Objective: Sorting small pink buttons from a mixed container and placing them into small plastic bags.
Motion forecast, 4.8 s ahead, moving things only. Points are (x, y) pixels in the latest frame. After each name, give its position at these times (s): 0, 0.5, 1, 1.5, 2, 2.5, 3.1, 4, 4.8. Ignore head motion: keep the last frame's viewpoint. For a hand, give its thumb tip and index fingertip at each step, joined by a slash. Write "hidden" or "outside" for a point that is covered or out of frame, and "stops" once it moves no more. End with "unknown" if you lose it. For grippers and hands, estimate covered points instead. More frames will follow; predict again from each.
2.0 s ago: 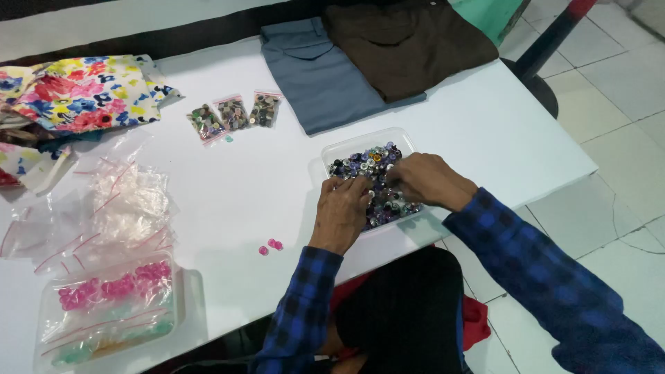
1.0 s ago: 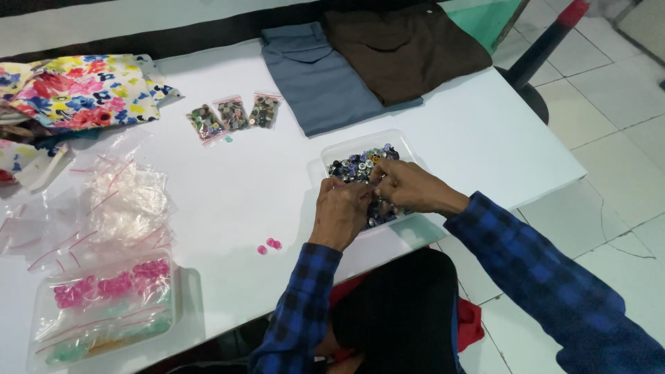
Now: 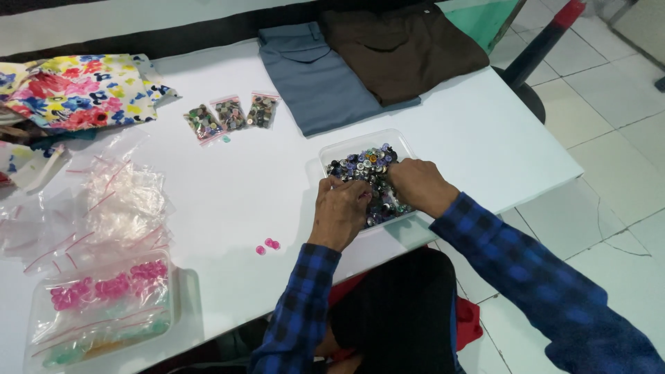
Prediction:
left hand: (367, 196)/(371, 194) (368, 196)/(370, 194) (368, 196)/(370, 195) (369, 196)/(370, 194) (370, 195)/(373, 194) (368, 193)/(371, 193) (371, 194)/(373, 192) (266, 269)/(267, 267) (268, 268)/(254, 244)
right hand: (404, 186)/(401, 183) (400, 188)/(396, 179) (390, 181)/(389, 181) (385, 183)/(381, 177) (400, 186)/(398, 186) (391, 187)/(391, 188) (393, 181)/(390, 180) (293, 265)/(289, 258) (280, 262)/(273, 230)

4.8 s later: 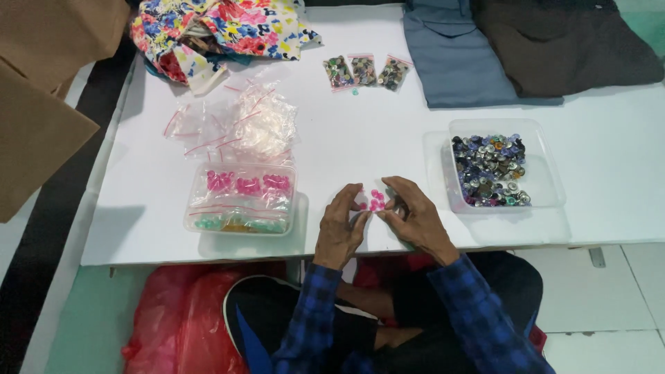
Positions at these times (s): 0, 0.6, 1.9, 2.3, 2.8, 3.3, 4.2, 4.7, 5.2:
left hand: (368, 213)/(363, 188) (370, 210)/(364, 176) (366, 206)/(363, 186) (371, 210)/(364, 185) (436, 205)/(439, 194) (467, 184)/(466, 184) (494, 178)/(495, 175) (493, 175)/(497, 175) (441, 195)/(444, 189)
right hand: (381, 211)/(384, 181) (374, 204)/(372, 188) (375, 202)/(376, 180) (376, 205)/(381, 182) (506, 187)/(495, 179) (485, 195)/(479, 195) (505, 186)/(496, 179) (513, 180)/(502, 162) (451, 197)/(451, 183)

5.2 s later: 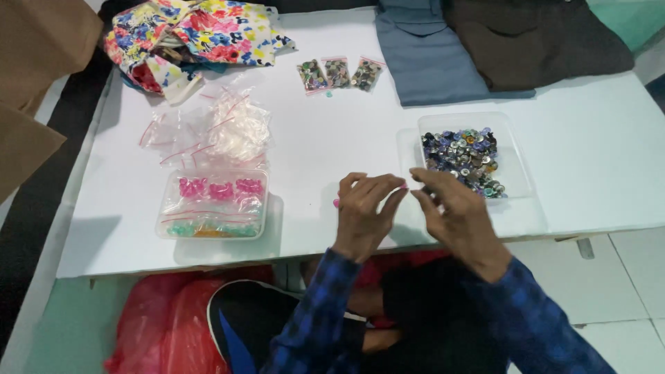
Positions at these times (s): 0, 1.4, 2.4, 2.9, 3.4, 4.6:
small clear zip bag: hidden hidden (226, 137) (266, 137) (345, 185) (328, 191)
left hand: (405, 190)/(406, 183) (313, 208)/(310, 190) (307, 209)/(305, 181) (322, 197)/(304, 179) (334, 197)/(336, 192) (343, 206)/(343, 204)
right hand: (413, 191)/(411, 176) (267, 146)/(258, 133) (239, 132)/(242, 130) (285, 132)/(287, 134) (365, 171)/(366, 172) (346, 200)/(334, 165)

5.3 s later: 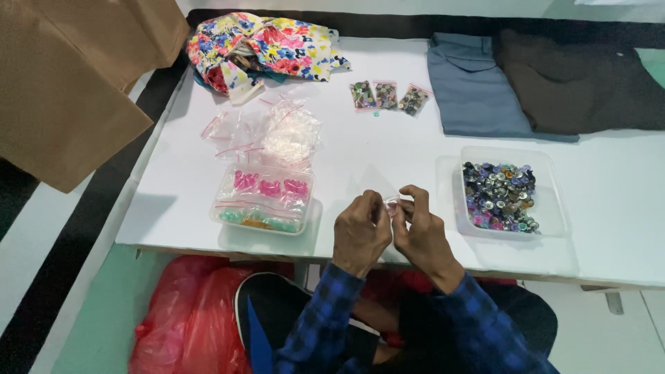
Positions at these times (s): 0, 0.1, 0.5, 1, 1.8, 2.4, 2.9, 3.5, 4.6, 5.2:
small clear zip bag: (382, 194) (383, 195) (381, 192) (393, 225) (384, 226) (366, 211) (369, 209) (365, 208) (365, 206) (358, 206)
left hand: (380, 205)/(381, 208) (378, 204)/(377, 206) (377, 203)/(376, 203) (393, 231)/(399, 222) (380, 230)/(375, 228) (359, 213)/(359, 206) (362, 210)/(362, 204) (361, 207)/(359, 200) (359, 210)/(361, 199) (351, 207)/(350, 197)
right hand: (398, 209)/(397, 190) (399, 209)/(399, 191) (397, 214)/(380, 201) (408, 232)/(403, 232) (399, 233)/(394, 231) (390, 217)/(390, 205) (402, 205)/(400, 197) (388, 199)/(382, 187) (377, 201)/(370, 181) (387, 209)/(386, 200)

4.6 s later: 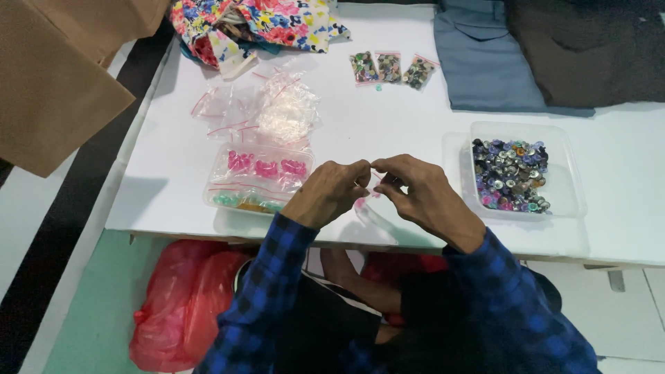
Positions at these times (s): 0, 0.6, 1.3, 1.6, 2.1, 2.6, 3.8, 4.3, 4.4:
bunch of small pink buttons: (375, 192) (375, 192) (375, 192) (348, 199) (348, 200) (356, 204) (373, 202) (363, 205) (364, 203)
left hand: (361, 196)/(362, 184) (352, 192)/(351, 182) (356, 192)/(355, 181) (349, 189)/(347, 181) (350, 188)/(350, 181) (353, 194)/(352, 187) (378, 187)/(376, 163) (369, 178)/(372, 168) (365, 174)/(366, 164)
right hand: (380, 187)/(373, 165) (390, 193)/(388, 184) (379, 177)/(374, 165) (382, 197)/(375, 182) (384, 174)/(380, 167) (386, 188)/(367, 153) (385, 184)/(389, 179) (385, 178)/(384, 175) (374, 186)/(372, 175)

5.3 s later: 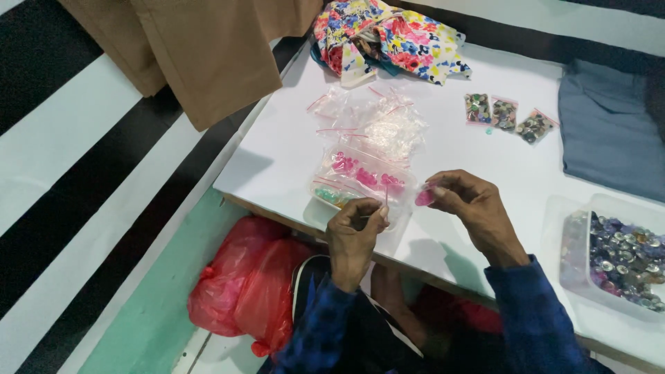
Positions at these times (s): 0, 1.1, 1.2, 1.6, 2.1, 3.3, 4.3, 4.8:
small clear zip bag: (407, 195) (392, 191) (391, 189) (386, 184) (397, 186) stops
bunch of small pink buttons: (424, 196) (399, 192) (397, 191) (392, 186) (402, 189) stops
left hand: (387, 206)/(382, 204) (400, 213)/(381, 209) (404, 214)/(382, 209) (412, 217)/(381, 210) (405, 220)/(385, 204) (413, 241)/(394, 205) (370, 198)/(349, 177) (372, 200)/(352, 180)
right hand: (431, 188)/(428, 179) (405, 185)/(400, 168) (405, 182)/(397, 172) (404, 190)/(390, 176) (411, 191)/(400, 178) (416, 203)/(400, 179) (395, 222)/(391, 194) (399, 222)/(394, 195)

